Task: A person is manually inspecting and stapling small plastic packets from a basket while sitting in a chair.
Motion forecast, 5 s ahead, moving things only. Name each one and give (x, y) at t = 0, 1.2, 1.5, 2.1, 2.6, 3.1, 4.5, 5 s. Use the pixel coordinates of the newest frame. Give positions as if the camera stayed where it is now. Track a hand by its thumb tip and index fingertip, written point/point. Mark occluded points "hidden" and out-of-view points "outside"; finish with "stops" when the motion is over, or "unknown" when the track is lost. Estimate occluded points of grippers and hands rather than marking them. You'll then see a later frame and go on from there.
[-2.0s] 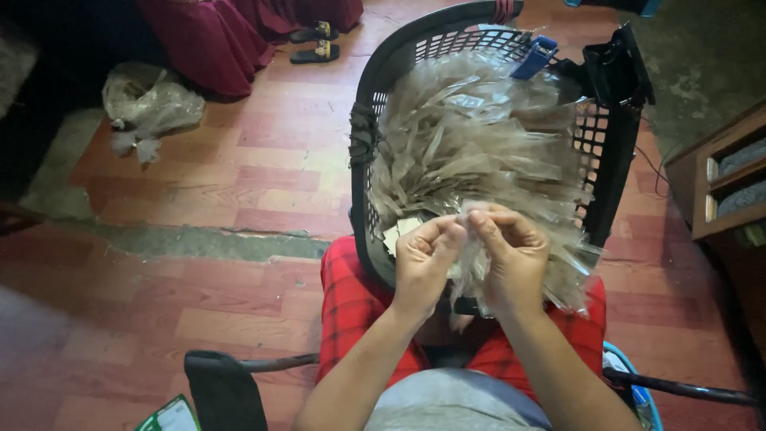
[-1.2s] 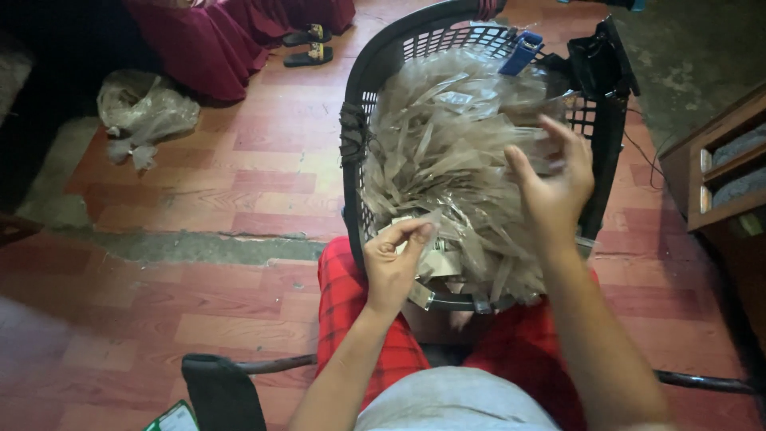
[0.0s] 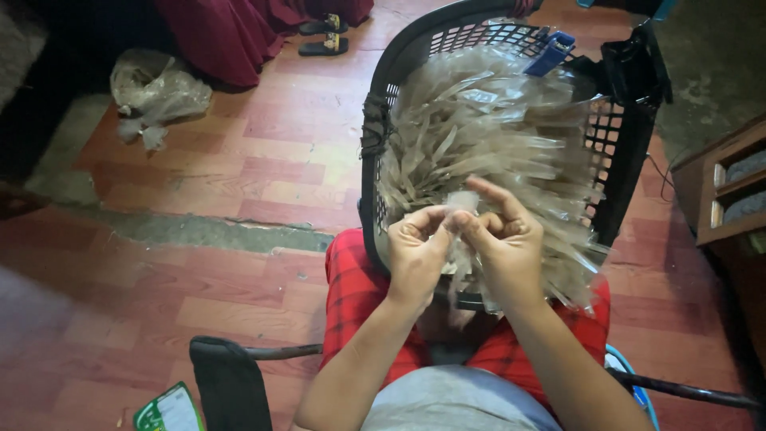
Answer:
bunch of clear plastic packets: (461, 233) (474, 230) (507, 243) (472, 243) (476, 249) (409, 250) (471, 240) (458, 232)
left hand: (464, 212)/(465, 212) (472, 228)/(475, 221) (506, 241)/(506, 231) (465, 218)/(469, 220) (479, 222)/(479, 225) (397, 200)/(402, 199) (470, 213)/(478, 214) (457, 198)/(462, 199)
right hand: (458, 214)/(472, 183) (535, 169)/(558, 165) (501, 202)/(520, 164) (462, 221)/(481, 183) (474, 208)/(482, 210) (444, 273)/(450, 223) (523, 163)/(519, 165) (466, 200)/(471, 186)

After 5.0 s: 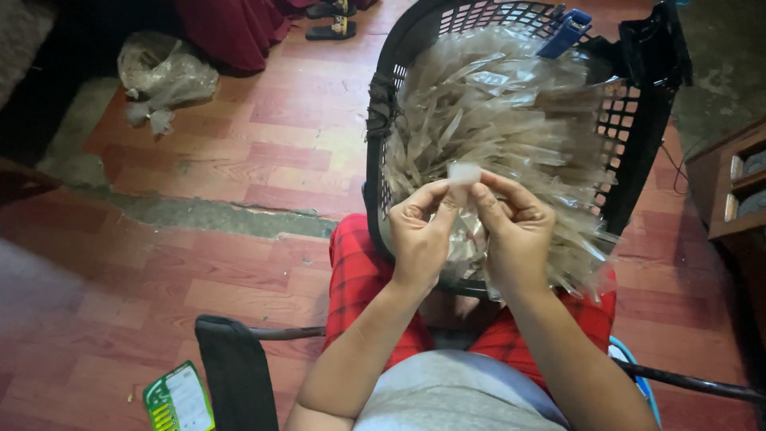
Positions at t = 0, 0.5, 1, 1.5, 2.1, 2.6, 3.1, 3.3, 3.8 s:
small cardboard header card: hidden hidden hidden (432, 215) (445, 203) (455, 200) (457, 205) (455, 210) (433, 204)
bunch of clear plastic packets: (464, 218) (475, 217) (581, 235) (590, 256) (498, 270) (481, 260) (479, 260) (479, 254) (457, 242)
left hand: (464, 183)/(469, 184) (482, 188)/(479, 190) (436, 210)/(442, 208) (441, 221)/(448, 199) (448, 201)/(446, 188) (453, 202)/(441, 200) (478, 212)/(457, 203) (473, 219)/(461, 210) (447, 214)/(445, 205)
right hand: (474, 185)/(479, 172) (486, 181)/(491, 176) (636, 187)/(635, 193) (637, 209)/(636, 204) (497, 219)/(500, 218) (485, 203)/(520, 168) (473, 210)/(515, 172) (484, 214)/(494, 210) (552, 55)/outside

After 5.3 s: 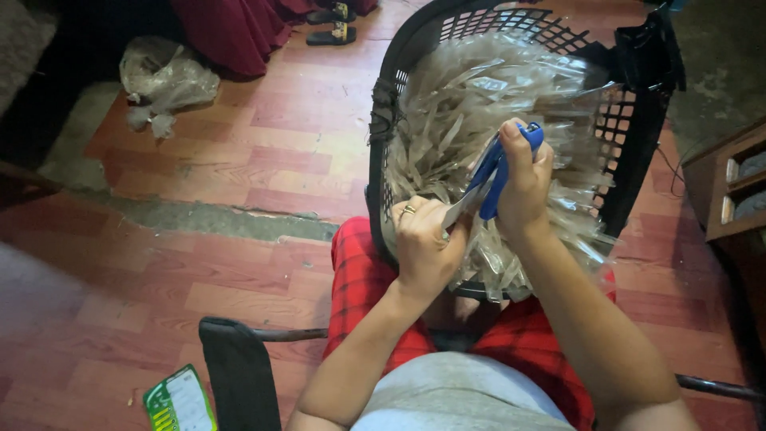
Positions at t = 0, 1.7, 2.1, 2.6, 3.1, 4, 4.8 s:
blue stapler: (500, 165) (613, 0) outside (538, 31) (551, 28) stops
small cardboard header card: (458, 211) (443, 200) (426, 237) (404, 206) hidden hidden hidden
bunch of clear plastic packets: (476, 249) (459, 235) (446, 256) (425, 237) (431, 289) stops
bunch of clear plastic packets: hidden hidden hidden hidden hidden (479, 201) (444, 191)
left hand: (467, 214)/(457, 226) (436, 206)/(423, 222) (421, 245)/(422, 240) (395, 216)/(376, 185) (455, 160)/(461, 145) (485, 170)/(484, 155) (459, 167)/(454, 166)
right hand: (505, 121)/(498, 158) outside outside (538, 35)/(558, 10) (480, 159)/(486, 149) (484, 160)/(494, 161) (509, 140)/(545, 109)

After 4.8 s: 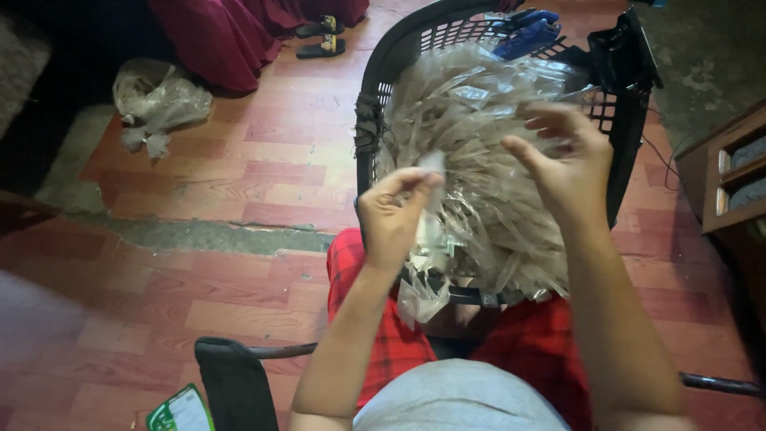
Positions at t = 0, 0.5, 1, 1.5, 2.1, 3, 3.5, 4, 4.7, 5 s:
bunch of clear plastic packets: (430, 201) (447, 209) (444, 205) (458, 216) (442, 207) (426, 195) (427, 191) (448, 197) (457, 206) (455, 207)
left hand: (442, 176)/(438, 176) (458, 191)/(458, 188) (446, 178)/(445, 178) (459, 188)/(459, 189) (449, 178)/(446, 181) (431, 176)/(423, 178) (427, 165)/(423, 170) (448, 169)/(446, 171) (455, 182)/(450, 180) (445, 179)/(453, 182)
right hand: (492, 147)/(525, 115) (461, 161)/(465, 153) (464, 166)/(471, 161) (443, 175)/(452, 165) (484, 129)/(512, 121) (493, 107)/(507, 112) (487, 146)/(499, 146) (446, 178)/(450, 171) (451, 176)/(457, 147) (442, 174)/(452, 167)

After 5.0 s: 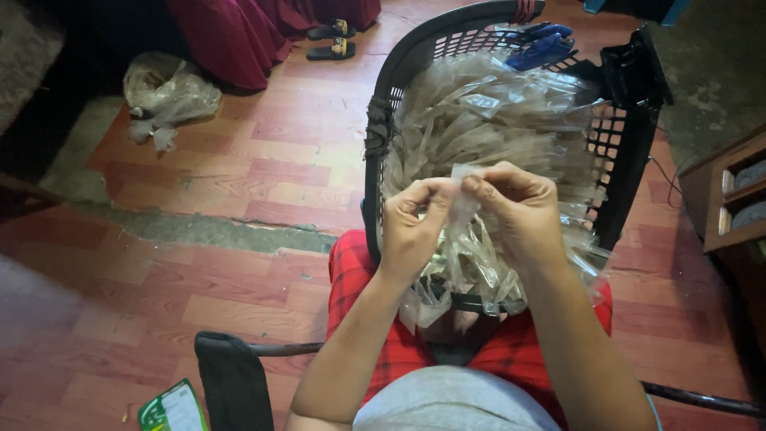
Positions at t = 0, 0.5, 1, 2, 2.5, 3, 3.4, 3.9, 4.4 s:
small cardboard header card: hidden hidden hidden hidden hidden hidden hidden (413, 289) (446, 192)
bunch of clear plastic packets: (424, 306) (424, 306) (424, 306) (424, 306) (424, 306) (424, 306) (424, 306) (432, 290) (459, 239)
bunch of clear plastic packets: (463, 213) (412, 194) (450, 186) (464, 211) (480, 209) (544, 203) (583, 187) (554, 212) (480, 238)
left hand: (455, 184)/(462, 188) (420, 172)/(415, 173) (451, 178)/(452, 170) (462, 184)/(461, 178) (457, 181)/(466, 173) (498, 259)/(501, 245) (422, 313)/(395, 284) (412, 308)/(395, 280) (432, 199)/(423, 180)
right hand: (452, 180)/(462, 173) (495, 144)/(511, 123) (505, 130)/(514, 121) (460, 168)/(462, 165) (480, 181)/(484, 182) (587, 120)/(583, 110) (623, 142)/(619, 141) (597, 169)/(595, 161) (477, 195)/(492, 176)

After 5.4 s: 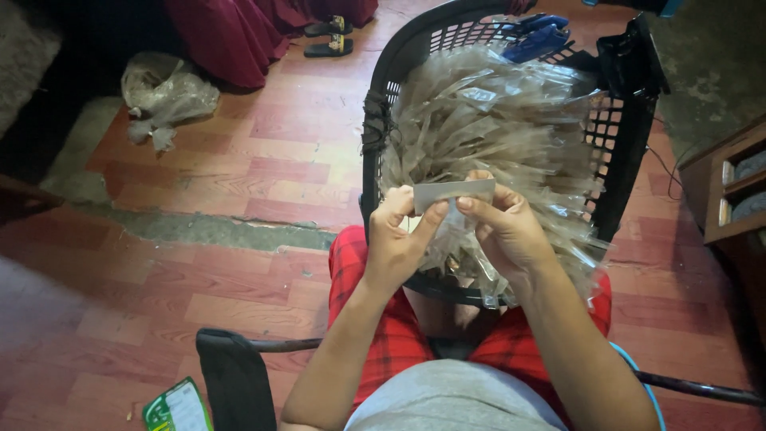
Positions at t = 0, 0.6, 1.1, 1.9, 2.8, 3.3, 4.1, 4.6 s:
blue stapler: (535, 41) (527, 41) (532, 134) (484, 153) outside (528, 37) stops
small cardboard header card: (454, 195) (427, 183) (437, 183) (462, 191) (435, 182) (379, 201) (365, 220) (365, 220)
bunch of clear plastic packets: (462, 233) (432, 217) (439, 220) (474, 235) (435, 221) (401, 220) (408, 229) (408, 229)
clear plastic packet: hidden hidden hidden hidden hidden hidden (551, 152) (509, 178)
left hand: (448, 203)/(442, 200) (415, 199)/(411, 214) (428, 196)/(409, 222) (461, 198)/(449, 213) (428, 193)/(396, 222) (396, 211)/(384, 189) (468, 122)/(466, 121) (511, 160)/(489, 109)
right hand: (452, 203)/(460, 187) (526, 58)/(549, 16) (587, 81)/(534, 103) (512, 94)/(478, 152) outside (510, 93)/(553, 66) (549, 125)/(564, 125) (510, 160)/(557, 113)

